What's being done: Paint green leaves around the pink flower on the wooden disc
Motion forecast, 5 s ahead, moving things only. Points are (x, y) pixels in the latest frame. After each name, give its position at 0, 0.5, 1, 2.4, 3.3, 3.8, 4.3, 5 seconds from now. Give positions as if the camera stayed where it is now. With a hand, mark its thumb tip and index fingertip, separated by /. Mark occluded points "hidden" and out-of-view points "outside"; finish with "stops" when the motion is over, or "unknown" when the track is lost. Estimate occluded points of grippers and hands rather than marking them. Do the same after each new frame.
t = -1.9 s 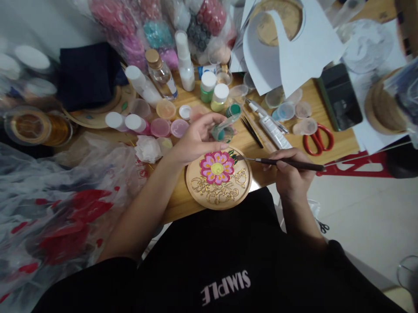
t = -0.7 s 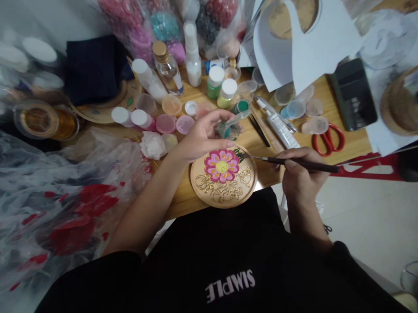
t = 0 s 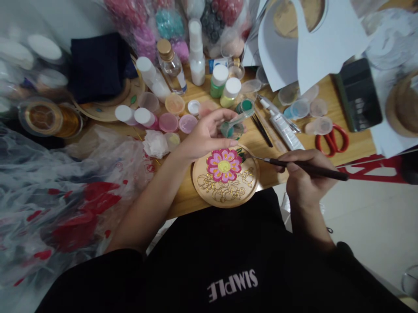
palette knife with dark wooden handle: (298, 167) (298, 168) (297, 169) (299, 170) (315, 159) (298, 146) (281, 141) (287, 140)
right hand: (284, 162)/(284, 162) (284, 163)/(281, 163) (283, 164)/(279, 165) (284, 163)/(280, 164) (311, 152)/(310, 155) (285, 141)/(284, 139) (270, 138)/(268, 136) (281, 139)/(280, 137)

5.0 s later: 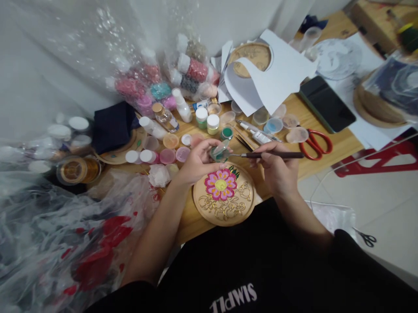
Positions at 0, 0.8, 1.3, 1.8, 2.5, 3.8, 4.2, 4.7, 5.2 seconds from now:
palette knife with dark wooden handle: (265, 155) (258, 154) (264, 156) (258, 162) (257, 162) (257, 155) (261, 156) (262, 158) (269, 158)
right hand: (260, 155)/(258, 153) (254, 154)/(251, 152) (255, 153)/(255, 155) (246, 159)/(244, 162) (251, 159)/(248, 158) (251, 153)/(249, 154) (255, 155)/(253, 154) (255, 154)/(254, 155) (265, 158)/(264, 156)

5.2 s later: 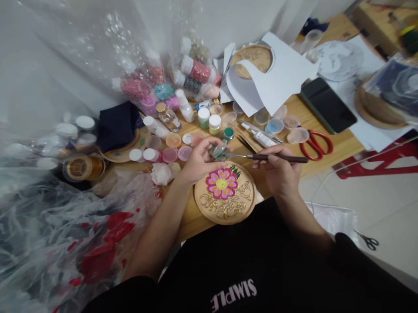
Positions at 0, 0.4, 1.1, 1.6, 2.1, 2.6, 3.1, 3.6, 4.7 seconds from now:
palette knife with dark wooden handle: (269, 157) (278, 173) (276, 175) (277, 176) (276, 176) stops
right hand: (265, 158)/(264, 155) (279, 173)/(275, 170) (270, 173)/(267, 172) (270, 174)/(268, 172) (269, 173)/(266, 172) (268, 175)/(267, 174) (268, 175)/(266, 175) (271, 175)/(269, 174) (268, 175)/(266, 174)

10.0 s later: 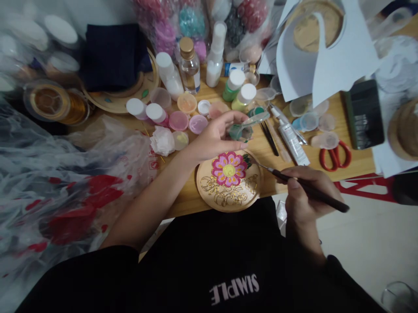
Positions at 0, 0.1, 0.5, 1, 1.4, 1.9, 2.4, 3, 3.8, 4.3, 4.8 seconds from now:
palette knife with dark wooden handle: (298, 183) (295, 183) (295, 183) (285, 193) (289, 195) (288, 193) (288, 190) (288, 192) (291, 193) (302, 168) (296, 167)
right hand: (286, 177)/(283, 176) (284, 177)/(282, 177) (281, 178)/(279, 176) (271, 185)/(268, 185) (274, 186)/(271, 185) (273, 184)/(270, 183) (275, 182)/(272, 182) (273, 183)/(270, 183) (275, 184)/(274, 181) (287, 164)/(292, 156) (279, 164)/(279, 158)

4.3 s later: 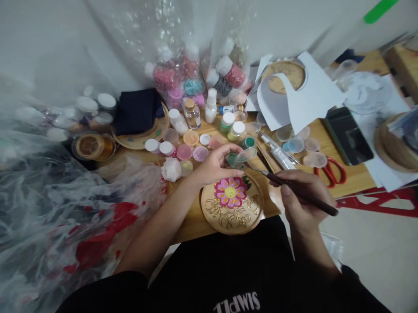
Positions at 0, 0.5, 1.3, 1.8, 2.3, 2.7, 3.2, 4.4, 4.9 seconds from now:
palette knife with dark wooden handle: (291, 188) (285, 187) (281, 177) (283, 173) (301, 183) (295, 198) (292, 200) (290, 202) (301, 199)
right hand: (279, 185)/(281, 178) (271, 185)/(269, 180) (268, 174)/(268, 173) (275, 168)/(275, 168) (300, 178)/(298, 179) (288, 194)/(287, 192) (280, 195)/(279, 193) (276, 195)/(274, 195) (289, 192)/(287, 193)

